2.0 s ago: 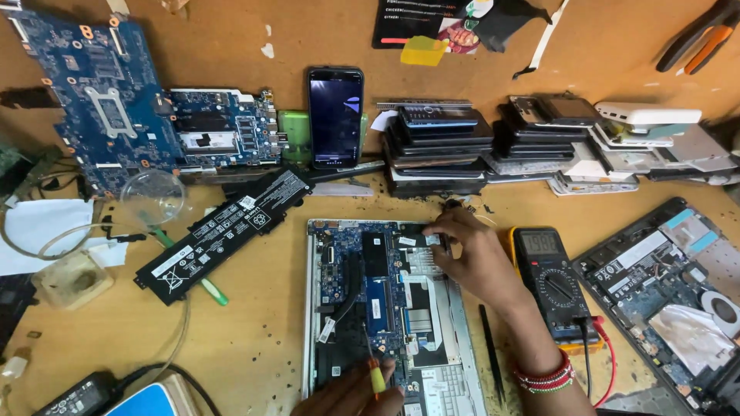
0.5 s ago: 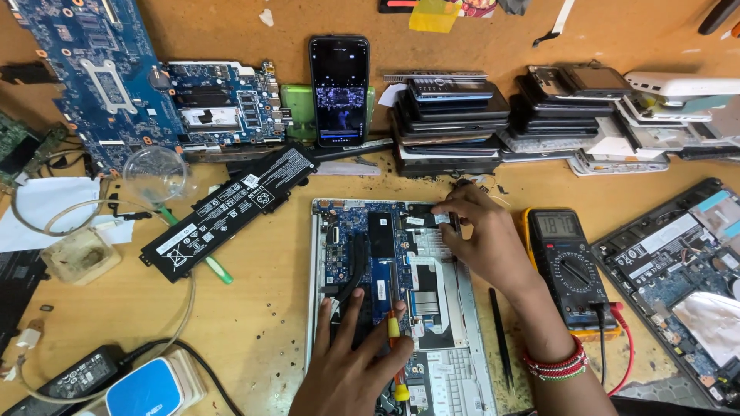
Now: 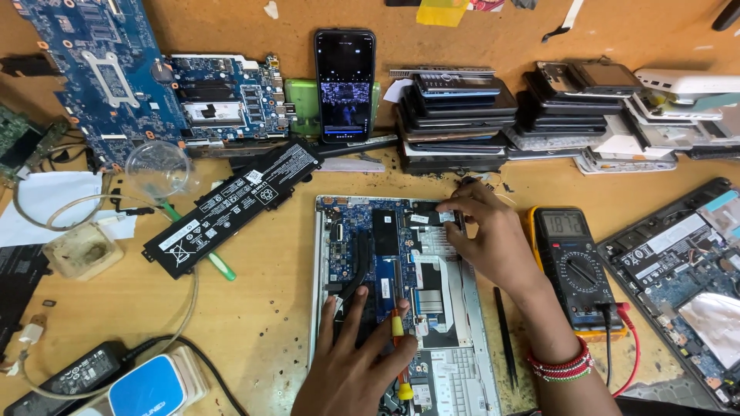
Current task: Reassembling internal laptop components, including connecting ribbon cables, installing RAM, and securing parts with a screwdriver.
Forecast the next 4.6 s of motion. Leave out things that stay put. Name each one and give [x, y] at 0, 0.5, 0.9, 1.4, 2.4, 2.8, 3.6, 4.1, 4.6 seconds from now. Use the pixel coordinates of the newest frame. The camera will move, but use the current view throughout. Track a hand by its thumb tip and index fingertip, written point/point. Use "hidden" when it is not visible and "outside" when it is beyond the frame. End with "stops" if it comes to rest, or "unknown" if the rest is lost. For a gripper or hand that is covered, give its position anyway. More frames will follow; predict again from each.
right hand: [446, 226]/[436, 207] [446, 226]/[434, 207] [443, 224]/[432, 204] [441, 222]/[430, 204] [435, 221]/[423, 203] [434, 222]/[422, 204] [435, 224]/[422, 207] [435, 222]/[420, 206] [476, 196]/[477, 180]

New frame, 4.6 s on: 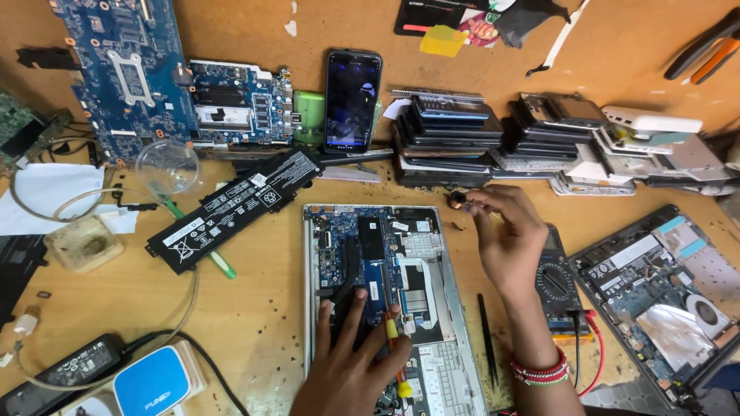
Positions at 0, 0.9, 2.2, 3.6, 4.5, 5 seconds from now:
red and yellow screwdriver: [392, 335] [391, 335] [391, 338] [464, 201] [457, 201] [457, 199]
left hand: [412, 378]/[400, 342] [418, 371]/[399, 344] [419, 380]/[400, 347] [389, 371]/[385, 321] [390, 371]/[389, 328] [390, 373]/[389, 332]
right hand: [467, 209]/[468, 195] [445, 234]/[428, 222] [455, 230]/[437, 217] [466, 206]/[470, 192] [446, 207]/[450, 189] [446, 207]/[450, 171]

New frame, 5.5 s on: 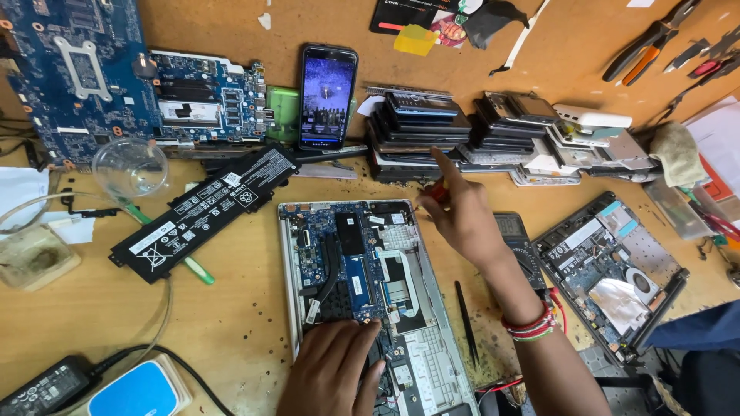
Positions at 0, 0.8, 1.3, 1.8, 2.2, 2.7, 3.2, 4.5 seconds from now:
red and yellow screwdriver: [436, 193] [435, 193] [429, 187] [428, 188] [435, 189] [436, 191] [437, 191] [322, 311]
left hand: [382, 364]/[378, 326] [382, 363]/[379, 329] [385, 361]/[380, 330] [384, 361]/[380, 329] [385, 363]/[379, 332] [385, 363]/[380, 333] [385, 363]/[378, 333] outside
right hand: [421, 199]/[432, 155] [414, 194]/[435, 162] [413, 192]/[430, 192] [426, 198]/[423, 178] [418, 193]/[437, 193] [416, 188]/[433, 177] [421, 192]/[436, 170] [324, 321]/[321, 308]

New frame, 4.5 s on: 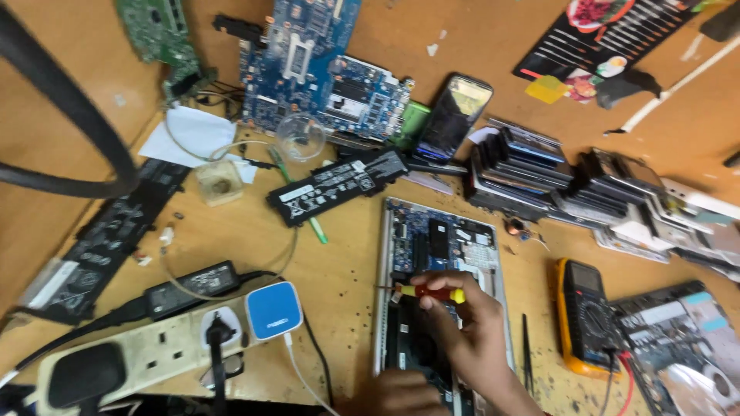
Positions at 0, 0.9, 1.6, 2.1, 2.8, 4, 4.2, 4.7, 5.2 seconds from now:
red and yellow screwdriver: [425, 292] [515, 353] [515, 371] [519, 374] [517, 345] [516, 351] [516, 354] [518, 346] [513, 357]
left hand: outside [450, 336]/[447, 324] [458, 342]/[448, 337] [462, 355]/[452, 328] [439, 359]/[444, 339] stops
right hand: [424, 302]/[427, 289] [516, 357]/[527, 349] [516, 376]/[527, 370] [514, 380]/[529, 369] [517, 351]/[525, 338] [496, 347]/[518, 344] [498, 350]/[512, 342] [495, 344]/[519, 337] [494, 357]/[510, 341]

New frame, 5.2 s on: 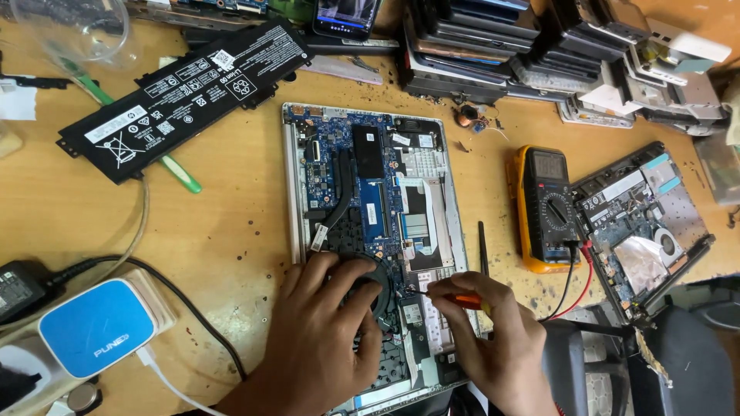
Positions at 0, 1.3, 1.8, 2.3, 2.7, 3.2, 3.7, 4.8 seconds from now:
red and yellow screwdriver: [460, 300] [462, 293] [459, 292] [469, 288] [470, 295] [466, 292] [474, 299] [484, 308]
left hand: [373, 313]/[378, 286] [291, 338]/[262, 311] [286, 342]/[284, 310] [293, 340]/[285, 295] [256, 297]/[258, 254] [256, 289]/[260, 272] [258, 286]/[252, 264] [263, 295]/[276, 277]
right hand: [438, 302]/[455, 283] [440, 325]/[472, 239] [452, 315]/[465, 238] [454, 296]/[500, 226] [456, 306]/[488, 229] [447, 295]/[457, 261] [455, 302]/[486, 257] [474, 306]/[505, 255]

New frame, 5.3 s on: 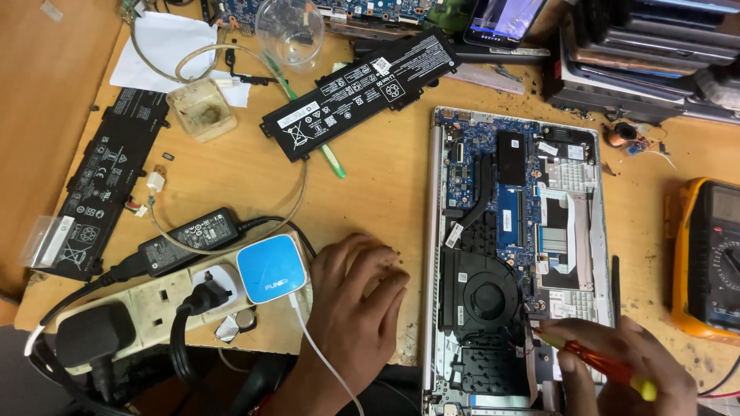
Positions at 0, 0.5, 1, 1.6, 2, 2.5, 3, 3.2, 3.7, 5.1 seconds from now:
red and yellow screwdriver: [587, 356] [520, 352] [515, 359] [537, 357] [588, 287] [609, 267] [534, 199] [523, 191] [511, 193] [517, 176]
left hand: [402, 284]/[402, 284] [412, 296]/[411, 306] [436, 321]/[422, 318] [438, 343]/[432, 282] [445, 359]/[460, 305] [450, 367]/[451, 304] [455, 361]/[454, 307] [455, 359]/[453, 310] [453, 364]/[452, 310] [423, 304]/[411, 247]
right hand: [568, 352]/[623, 308] [499, 365]/[530, 336] [503, 367]/[532, 358] [526, 360]/[547, 344] [575, 290]/[610, 268] [597, 274]/[629, 253] [527, 210]/[541, 182] [516, 199]/[529, 175] [506, 198]/[507, 179] [491, 190]/[533, 111]

